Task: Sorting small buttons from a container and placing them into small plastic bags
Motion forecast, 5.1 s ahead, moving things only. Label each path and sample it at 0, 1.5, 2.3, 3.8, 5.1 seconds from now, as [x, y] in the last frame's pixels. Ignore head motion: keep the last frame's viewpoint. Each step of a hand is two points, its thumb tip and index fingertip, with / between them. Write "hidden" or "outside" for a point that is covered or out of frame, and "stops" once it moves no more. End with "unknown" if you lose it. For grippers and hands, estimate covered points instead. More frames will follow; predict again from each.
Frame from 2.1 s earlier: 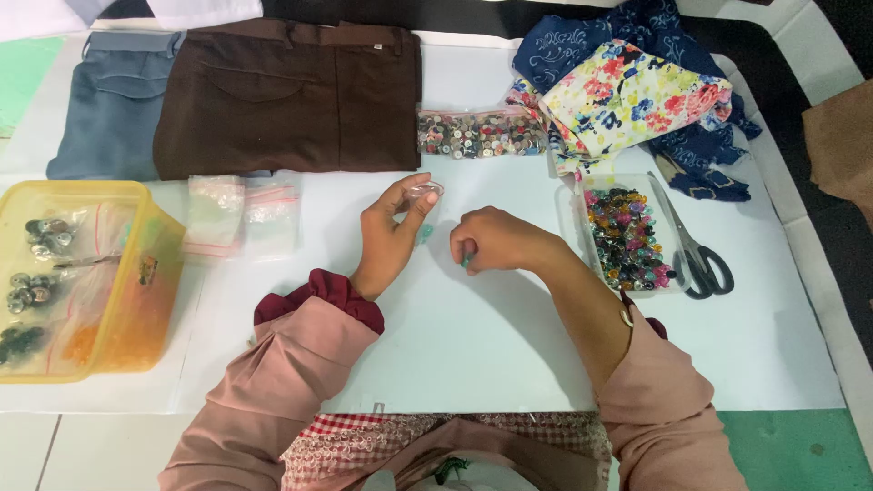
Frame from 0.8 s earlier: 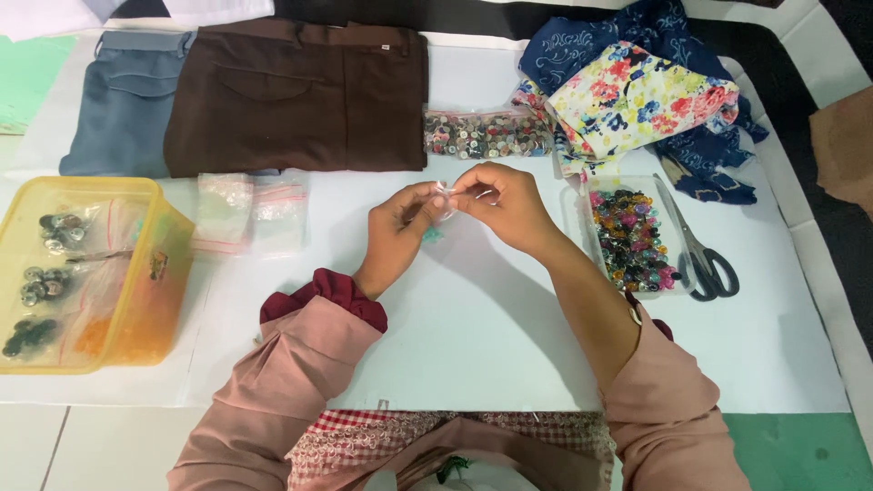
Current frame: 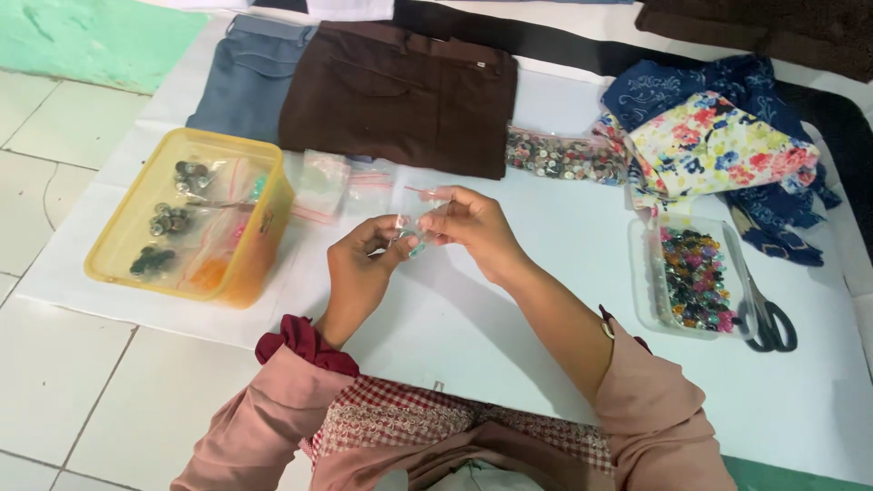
small zip bag of teal buttons: [420, 224] hidden [303, 164] hidden hidden
left hand: [412, 239]/[401, 223] [224, 219]/[225, 200] [544, 208]/[557, 178] [702, 246]/[709, 236] [708, 244]/[709, 238]
right hand: [421, 218]/[424, 193] [242, 183]/[251, 191] [571, 194]/[571, 180] [724, 251]/[729, 246] [724, 249]/[732, 244]

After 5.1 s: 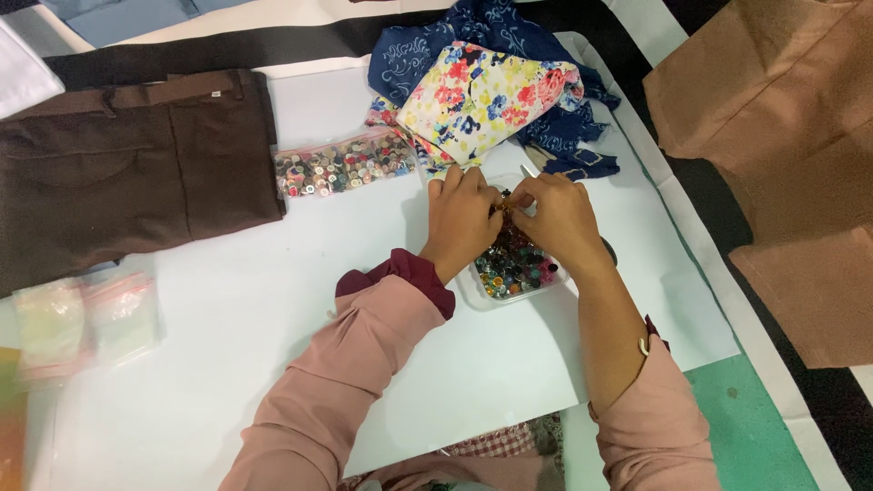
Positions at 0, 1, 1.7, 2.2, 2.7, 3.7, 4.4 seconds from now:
left hand: [497, 212]/[495, 206] [365, 278]/[366, 271] [456, 243]/[461, 236] [466, 216]/[469, 236] [464, 221]/[462, 220] [366, 290]/[365, 293] [418, 258]/[422, 255]
right hand: [514, 211]/[517, 204] [394, 268]/[391, 268] [512, 196]/[511, 190] [509, 206]/[507, 204] [501, 201]/[500, 197] [390, 284]/[394, 278] [486, 200]/[480, 188]

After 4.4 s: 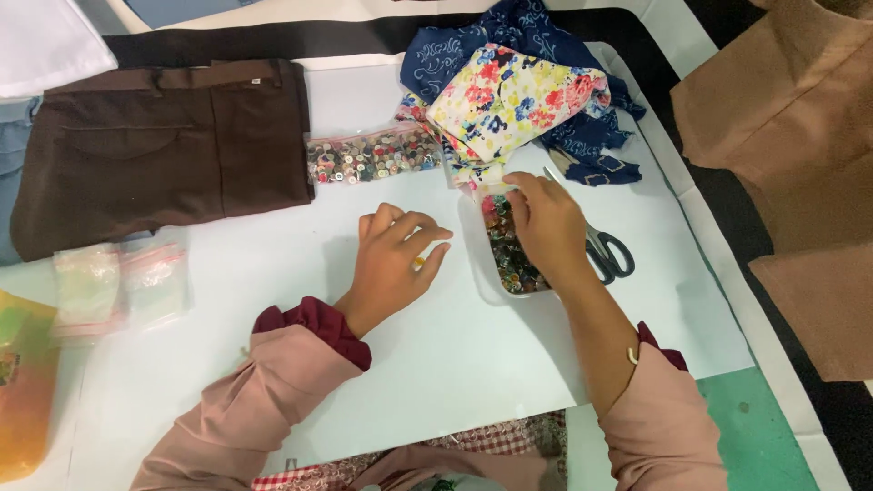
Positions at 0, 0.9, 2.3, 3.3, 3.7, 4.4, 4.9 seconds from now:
left hand: [444, 244]/[449, 240] [488, 217]/[488, 219] [388, 282]/[389, 271] [502, 209]/[505, 217] [498, 208]/[497, 218] [499, 205]/[503, 210] [436, 223]/[440, 213]
right hand: [512, 194]/[507, 181] [517, 223]/[518, 220] [426, 273]/[422, 270] [517, 216]/[519, 214] [524, 223]/[519, 217] [517, 224]/[515, 218] [518, 207]/[519, 201]

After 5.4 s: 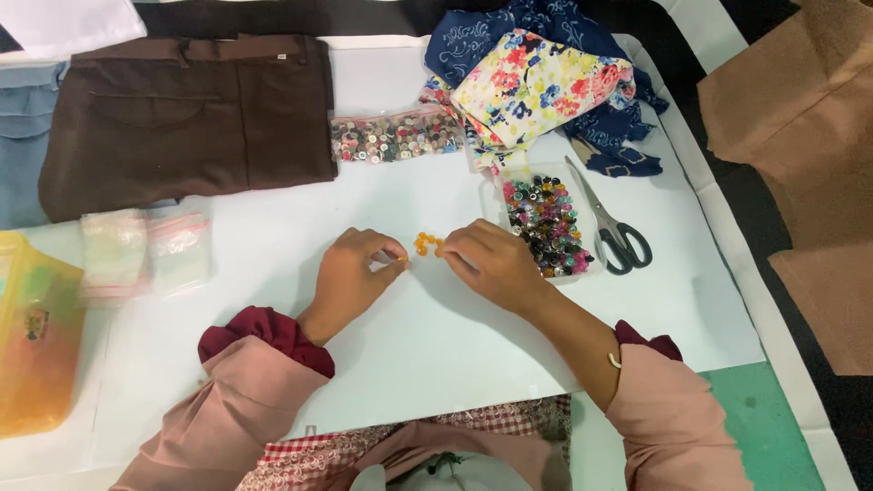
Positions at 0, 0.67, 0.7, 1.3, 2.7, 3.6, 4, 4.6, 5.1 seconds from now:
small zip bag for orange buttons: hidden hidden hidden hidden [191, 240] [373, 206] [357, 219] [371, 225] [376, 217]
left hand: [401, 264]/[402, 257] [380, 264]/[385, 246] [371, 263]/[375, 244] [141, 307]/[127, 277] [149, 291]/[77, 227] [353, 186]/[341, 190] [349, 205]/[337, 214] [386, 225]/[360, 213] [382, 218]/[364, 198]
right hand: [446, 244]/[444, 254] [429, 251]/[429, 252] [427, 251]/[426, 252] [235, 306]/[222, 302] [220, 223]/[219, 225] [398, 175]/[397, 157] [365, 210]/[364, 202] [385, 209]/[373, 199] [392, 201]/[388, 189]

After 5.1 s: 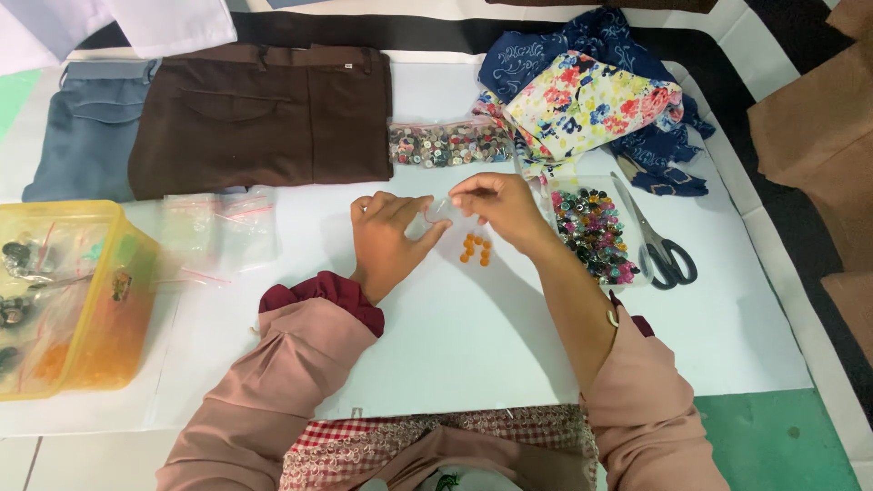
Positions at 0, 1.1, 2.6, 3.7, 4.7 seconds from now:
orange button: [487, 245] [441, 191] hidden hidden hidden
right hand: [456, 205]/[452, 194] [439, 197]/[438, 181] [461, 192]/[459, 181] [481, 248]/[479, 250] [452, 196]/[456, 196]

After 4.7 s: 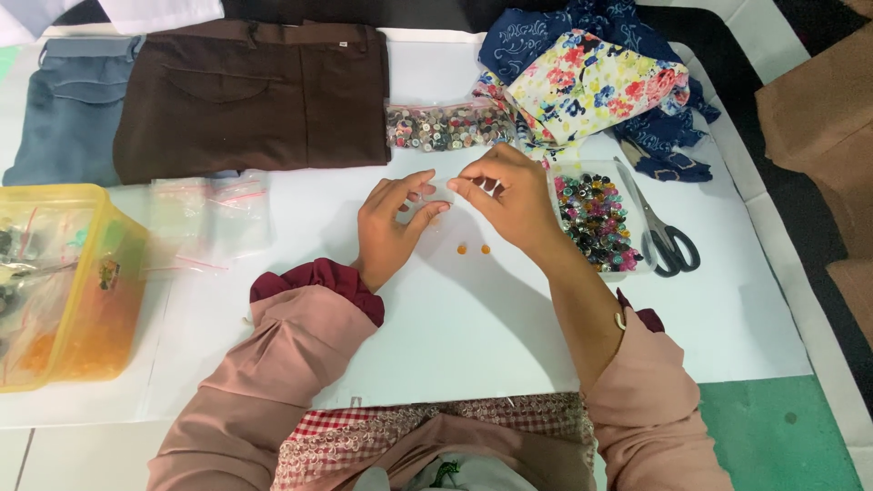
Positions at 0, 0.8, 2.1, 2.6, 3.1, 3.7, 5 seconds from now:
small zip bag for orange buttons: [431, 207] [414, 199] [430, 191] [376, 227] [153, 283] [44, 355] hidden
left hand: [446, 205]/[431, 174] [432, 194]/[417, 166] [429, 204]/[424, 186] [364, 230]/[371, 226] [79, 284]/[66, 273] outside [532, 238]/[523, 230]
right hand: [454, 181]/[458, 180] [476, 228]/[468, 228] [444, 188]/[465, 129] [375, 254]/[378, 204] [174, 291]/[161, 237] [70, 348]/[69, 341] [546, 163]/[542, 160]

